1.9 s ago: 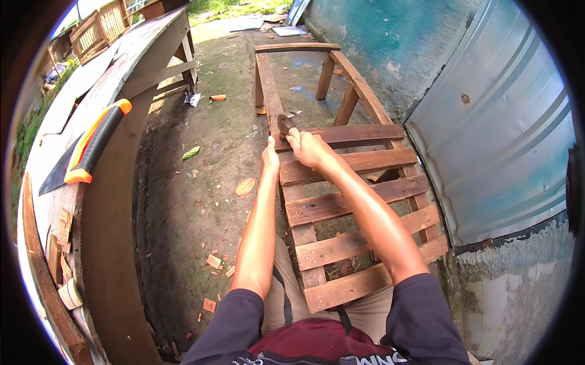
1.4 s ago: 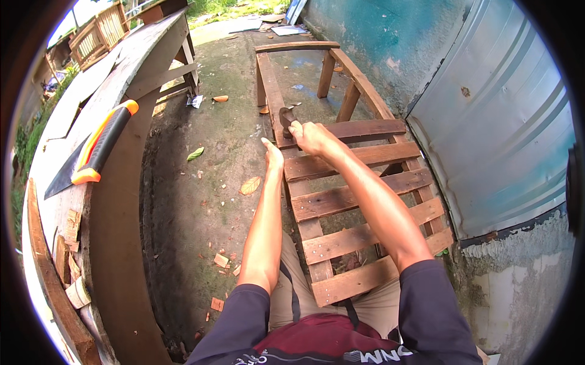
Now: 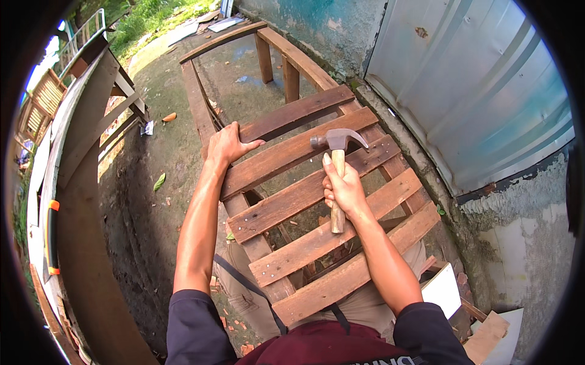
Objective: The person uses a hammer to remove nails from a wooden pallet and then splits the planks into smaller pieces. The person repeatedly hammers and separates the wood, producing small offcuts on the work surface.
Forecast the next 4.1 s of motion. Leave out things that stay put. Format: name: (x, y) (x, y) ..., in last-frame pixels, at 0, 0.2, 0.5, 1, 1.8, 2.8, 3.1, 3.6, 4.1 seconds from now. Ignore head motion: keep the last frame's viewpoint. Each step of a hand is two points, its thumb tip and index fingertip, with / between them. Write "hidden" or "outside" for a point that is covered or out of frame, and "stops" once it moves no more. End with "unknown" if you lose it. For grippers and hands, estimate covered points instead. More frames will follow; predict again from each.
claw hammer with wooden handle: (338, 166) (331, 164) (336, 165) (341, 138) (350, 83) (355, 82) (355, 73) (360, 80) (360, 159)
left hand: (263, 144)/(236, 134) (273, 142)/(245, 128) (272, 142)/(250, 128) (272, 141)/(247, 127) (271, 141)/(247, 128) (275, 144)/(249, 129) (277, 141)/(250, 127) (271, 127)/(253, 118) (284, 182)/(259, 152)
right hand: (325, 157)/(331, 173) (315, 159)/(321, 177) (315, 161)/(322, 174) (328, 129)/(326, 150) (342, 84)/(355, 101) (348, 81)/(361, 98) (346, 79)/(357, 96) (359, 84)/(368, 101) (363, 174)/(371, 158)

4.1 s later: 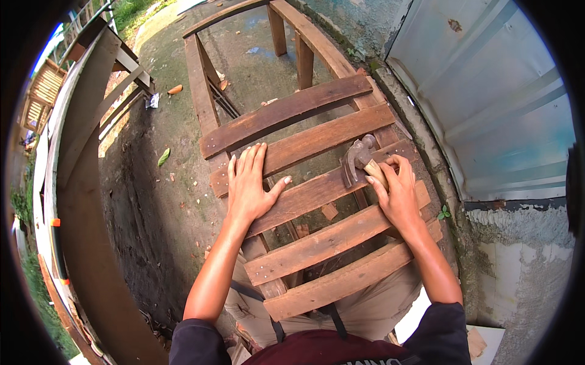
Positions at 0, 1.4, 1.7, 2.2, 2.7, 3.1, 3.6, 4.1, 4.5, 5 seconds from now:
claw hammer with wooden handle: (370, 168) outside outside stops
long dark brown plank: hidden (68, 308) (68, 308) (68, 308) (60, 283) (49, 296) (49, 296) (49, 296) (56, 279) (43, 270)
left hand: (287, 179)/(262, 144) outside outside outside outside outside outside outside (126, 359)/(120, 353) (118, 319)/(108, 310)
right hand: (372, 180)/(383, 164) outside outside outside (112, 328)/(79, 299) (96, 342)/(75, 331) (118, 352)/(107, 339) (87, 346)/(63, 321) (86, 308)/(68, 271) (58, 290)/(45, 256)

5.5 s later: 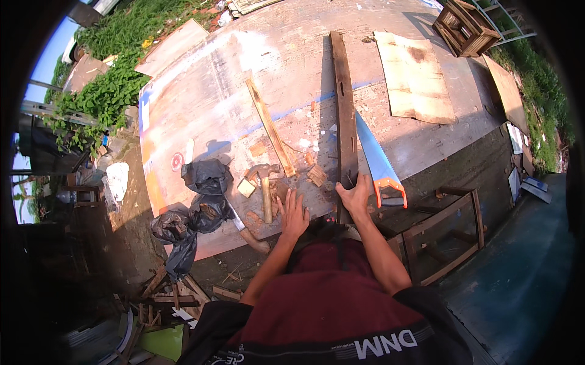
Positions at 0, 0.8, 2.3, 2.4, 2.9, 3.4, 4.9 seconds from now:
claw hammer with wooden handle: (266, 190) (266, 190) (266, 190) (266, 190) (266, 190) (265, 182) (343, 194)
long dark brown plank: (346, 119) (358, 118) (327, 124) (325, 124) (330, 135) stops
left hand: (306, 209)/(301, 195) (370, 146)/(356, 145) (276, 214)/(280, 213) (261, 219)/(258, 220) (261, 228)/(258, 232) (245, 237)/(247, 235) (329, 180)/(330, 167)
right hand: (338, 184)/(355, 175) (362, 182)/(356, 180) (335, 205)/(349, 183) (332, 206)/(340, 187) (298, 226)/(300, 218) (274, 208)/(266, 202) (328, 169)/(336, 166)

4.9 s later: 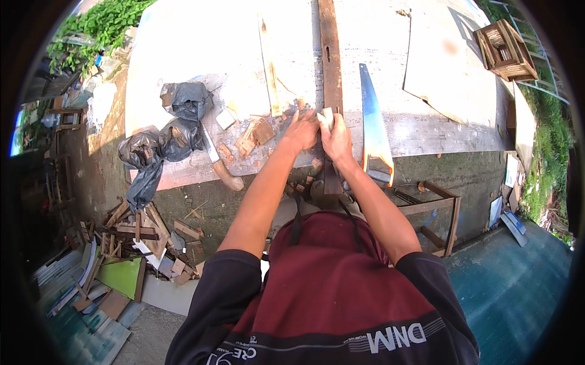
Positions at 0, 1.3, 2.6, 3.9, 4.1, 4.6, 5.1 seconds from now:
claw hammer with wooden handle: (328, 149) (331, 150) (335, 144) (342, 154) (338, 160) (340, 161) (342, 155)
left hand: (317, 132)/(322, 119) (327, 115)/(333, 99) (330, 115)/(333, 100) (339, 102)/(340, 87) stops
right hand: (320, 118)/(329, 118) (310, 122)/(321, 118) (329, 114)/(334, 122) (351, 112)/(356, 121) (348, 121)/(350, 129) (348, 138)/(346, 153) (354, 154)/(343, 170)

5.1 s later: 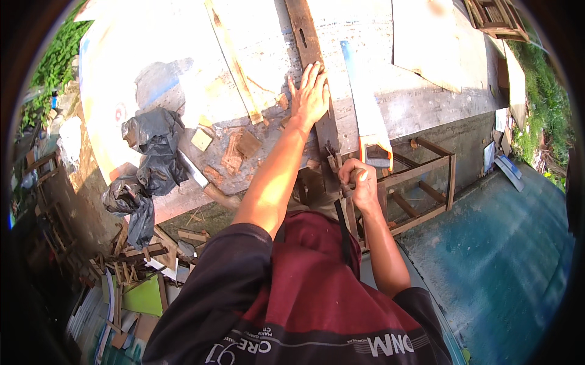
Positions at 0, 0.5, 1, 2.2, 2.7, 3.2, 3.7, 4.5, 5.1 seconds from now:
claw hammer with wooden handle: (346, 181) (347, 180) (348, 186) (346, 175) (343, 183) (337, 164) (339, 164) (347, 188) (369, 182)
small pale square wood block: (201, 140) (201, 140) (201, 140) (201, 140) (201, 140) (201, 140) (207, 139) (308, 181) (314, 167)
left hand: (327, 88)/(323, 74) (320, 80)/(310, 54) (318, 75)/(311, 50) (318, 77)/(312, 52) (323, 76)/(312, 49) (266, 119)/(258, 103) (217, 147)/(198, 137) (290, 166)/(310, 159) (312, 169)/(310, 160)
right hand: (356, 168)/(344, 179) (339, 201)/(342, 202) (330, 215)/(334, 213) (337, 203)/(334, 202) (332, 219)/(331, 217) (354, 120)/(338, 147) (308, 103)/(316, 131) (322, 168)/(319, 161) (343, 156)/(344, 160)

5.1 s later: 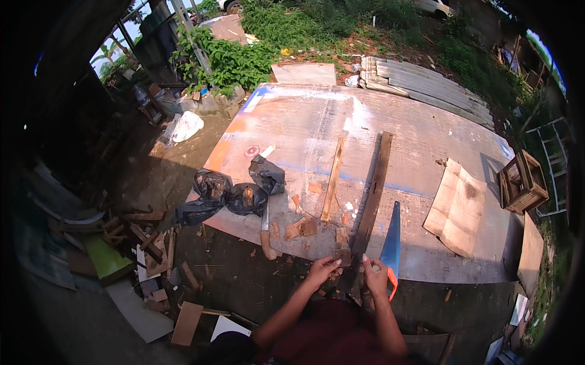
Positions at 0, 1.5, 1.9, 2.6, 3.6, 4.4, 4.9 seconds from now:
claw hammer with wooden handle: (371, 287) (357, 259) (356, 259) (365, 258) (361, 246) (360, 252) (359, 255)
small pale square wood block: (341, 258) (343, 274) (329, 269) hidden hidden hidden hidden
small brown wood block: (308, 227) (308, 227) (308, 227) (310, 230) (351, 274) (347, 274) hidden
left hand: (338, 261)/(339, 260) (345, 278)/(343, 269) (332, 268)/(330, 265) (312, 240)/(310, 221) (355, 285)/(346, 260) (356, 283)/(343, 263) (334, 230)/(331, 224)
right hand: (363, 257)/(362, 264) (357, 216)/(356, 230) (370, 221)/(362, 232) (358, 238)/(357, 250) (355, 214)/(356, 228) (359, 219)/(359, 232) (367, 222)/(356, 235)

